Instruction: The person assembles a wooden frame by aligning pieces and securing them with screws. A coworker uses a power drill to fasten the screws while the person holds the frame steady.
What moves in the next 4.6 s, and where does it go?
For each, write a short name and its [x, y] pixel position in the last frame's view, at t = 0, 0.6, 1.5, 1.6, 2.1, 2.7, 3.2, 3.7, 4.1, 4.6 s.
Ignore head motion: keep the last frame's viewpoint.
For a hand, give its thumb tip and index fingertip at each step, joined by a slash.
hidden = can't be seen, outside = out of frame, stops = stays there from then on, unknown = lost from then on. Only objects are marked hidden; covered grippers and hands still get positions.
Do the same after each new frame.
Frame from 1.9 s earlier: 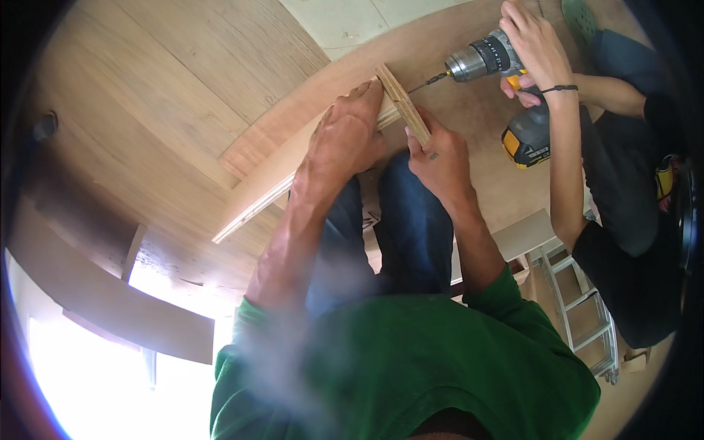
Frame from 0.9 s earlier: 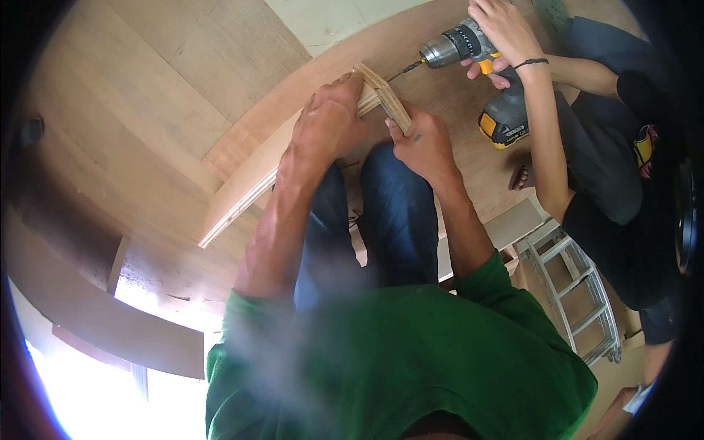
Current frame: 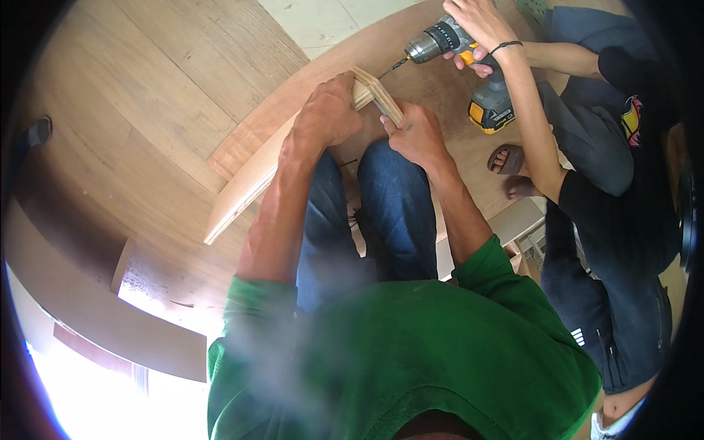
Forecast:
U-shaped plywood frame: [370, 95] [352, 93] [369, 108] [371, 108] [372, 118] [376, 122] [382, 124] [385, 120] [388, 118] [389, 115]
left hand: [346, 109]/[347, 85] [335, 108]/[353, 79] [344, 119]/[351, 76] [346, 119]/[354, 74] [353, 135]/[352, 84] [354, 144]/[354, 84] [362, 142]/[358, 83] [363, 138]/[361, 79] [363, 137]/[361, 81] [365, 133]/[363, 78]
right hand: [384, 120]/[382, 105] [366, 134]/[369, 121] [389, 126]/[385, 110] [389, 129]/[386, 113] [390, 138]/[390, 108] [391, 140]/[394, 109] [393, 137]/[394, 110] [394, 134]/[396, 107] stops

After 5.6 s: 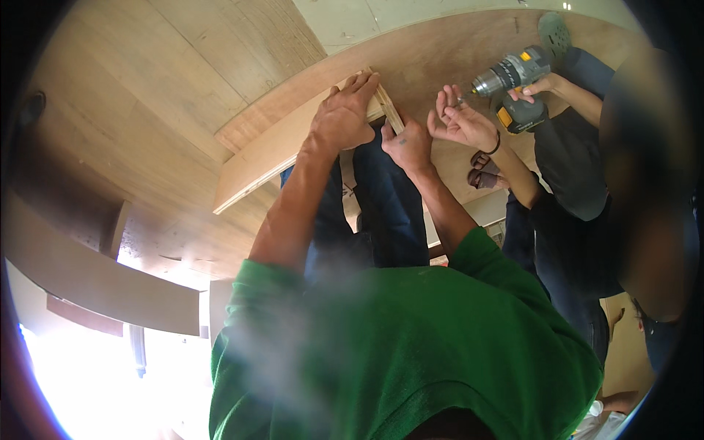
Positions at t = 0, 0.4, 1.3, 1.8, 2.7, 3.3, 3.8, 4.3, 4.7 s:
U-shaped plywood frame: [382, 108] [373, 91] [368, 93] [369, 102] [367, 113] [369, 114] [375, 112] [381, 106] [383, 102]
left hand: [362, 122]/[371, 79] [358, 116]/[369, 84] [340, 80]/[347, 70] [349, 82]/[355, 71] [339, 82]/[344, 62] [347, 78]/[354, 71] [348, 115]/[338, 77] [329, 131]/[341, 86] [328, 130]/[342, 84]
right hand: [383, 126]/[387, 103] [381, 114]/[385, 105] [385, 119]/[382, 86] [386, 125]/[384, 89] [379, 133]/[382, 96] [382, 134]/[389, 99] [387, 131]/[391, 97] [360, 110]/[358, 102] [361, 101]/[362, 88]

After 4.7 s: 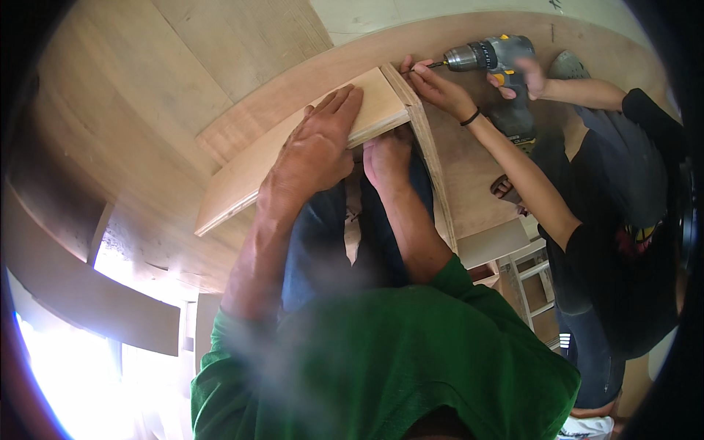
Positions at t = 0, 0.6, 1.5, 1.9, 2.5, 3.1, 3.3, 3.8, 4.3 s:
U-shaped plywood frame: [405, 114] [404, 115] [409, 134] [412, 134] [414, 132] stops
left hand: [335, 144]/[357, 87] [339, 149]/[342, 88] [352, 153]/[350, 101] [359, 154]/[357, 100] [358, 148]/[356, 99] [358, 151]/[354, 99] [357, 153]/[355, 99] [358, 146]/[354, 100] [357, 144]/[355, 100]
right hand: [377, 112]/[379, 96] [385, 168]/[390, 138] [399, 138]/[404, 90] stops

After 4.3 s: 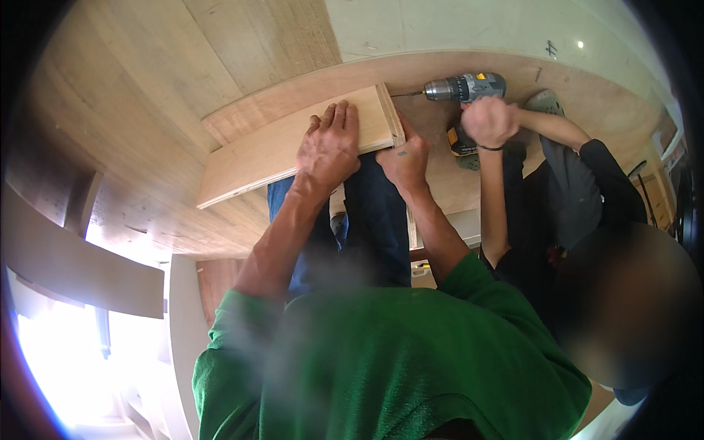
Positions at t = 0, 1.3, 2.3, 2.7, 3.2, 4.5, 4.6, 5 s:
U-shaped plywood frame: [392, 136] [390, 137] [391, 134] [386, 113] [399, 143] [522, 276] [524, 339] outside
left hand: [344, 143]/[348, 107] [342, 144]/[347, 107] [343, 142]/[349, 106] [380, 107]/[369, 78] [230, 123]/[230, 104] [208, 135]/[204, 123] [225, 146]/[216, 129] [318, 418]/[305, 435]

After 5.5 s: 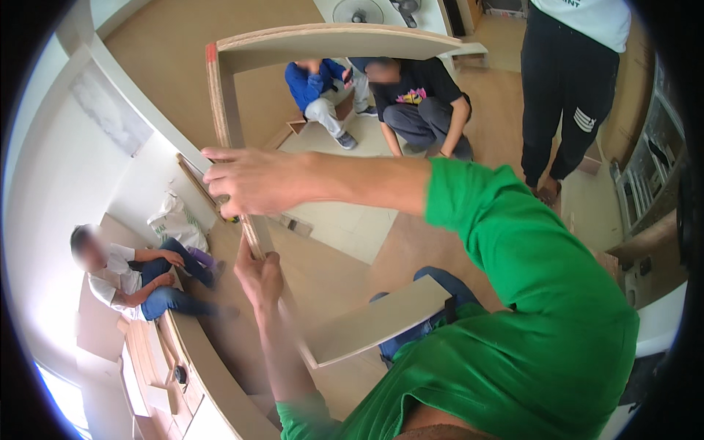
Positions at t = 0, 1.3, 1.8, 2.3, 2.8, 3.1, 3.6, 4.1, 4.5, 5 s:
U-shaped plywood frame: [248, 214] [364, 256] [413, 287] [428, 299] [442, 315] [435, 311] [434, 311] [438, 311] [436, 309] [442, 312]
long plywood board: [564, 246] [564, 246] [564, 246] [564, 246] [564, 246] [549, 317] [553, 314] [565, 271] [551, 235] [524, 212]
left hand: [272, 252]/[257, 226] [358, 246]/[343, 234] [408, 279]/[394, 272] [430, 295]/[413, 291] [429, 297]/[422, 299] [421, 292]/[417, 294] [410, 290]/[406, 293] [419, 293]/[416, 293] [419, 289]/[419, 291] [426, 293]/[424, 294]
right hand: [253, 209]/[245, 204] [507, 204]/[515, 189] [525, 241]/[532, 227] [532, 265]/[543, 262] [563, 293]/[563, 291] [543, 333]/[557, 328] [547, 320]/[553, 323] [559, 281]/[566, 284] [551, 236]/[558, 236] [523, 212]/[531, 202]

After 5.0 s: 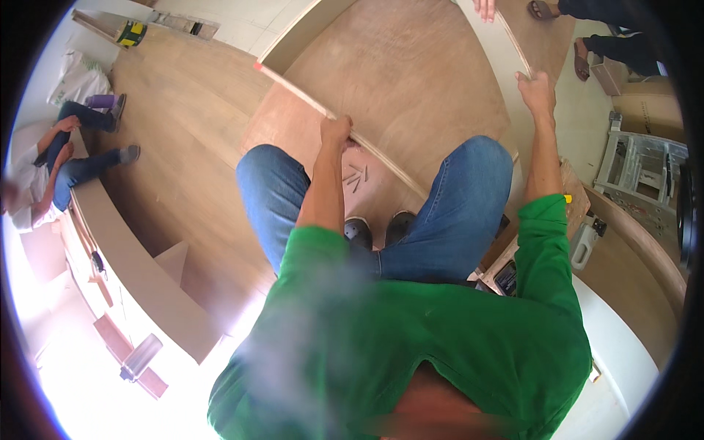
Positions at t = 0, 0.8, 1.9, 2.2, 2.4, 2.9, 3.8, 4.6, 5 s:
U-shaped plywood frame: [368, 148] [371, 144] [354, 163] [342, 157] [344, 159] [347, 154] [347, 154] [347, 154] [311, 116]
long plywood board: [512, 71] [470, 26] [470, 26] [470, 26] [470, 26] [470, 26] [470, 26] [449, 20] [433, 38]
left hand: [350, 118]/[348, 118] [346, 112]/[345, 114] [308, 110]/[297, 116] [303, 108]/[287, 113] [307, 111]/[282, 119] [291, 189]/[287, 184] [297, 74]/[299, 83] [308, 32]/[297, 38] [342, 3]/outside
right hand: [515, 72]/[528, 68] [497, 90]/[500, 87] [498, 152]/[514, 156] [502, 153]/[513, 157] [500, 156]/[514, 161] [454, 202]/[459, 210] [525, 199]/[524, 207] [454, 24]/[457, 17] [410, 31]/[417, 24]

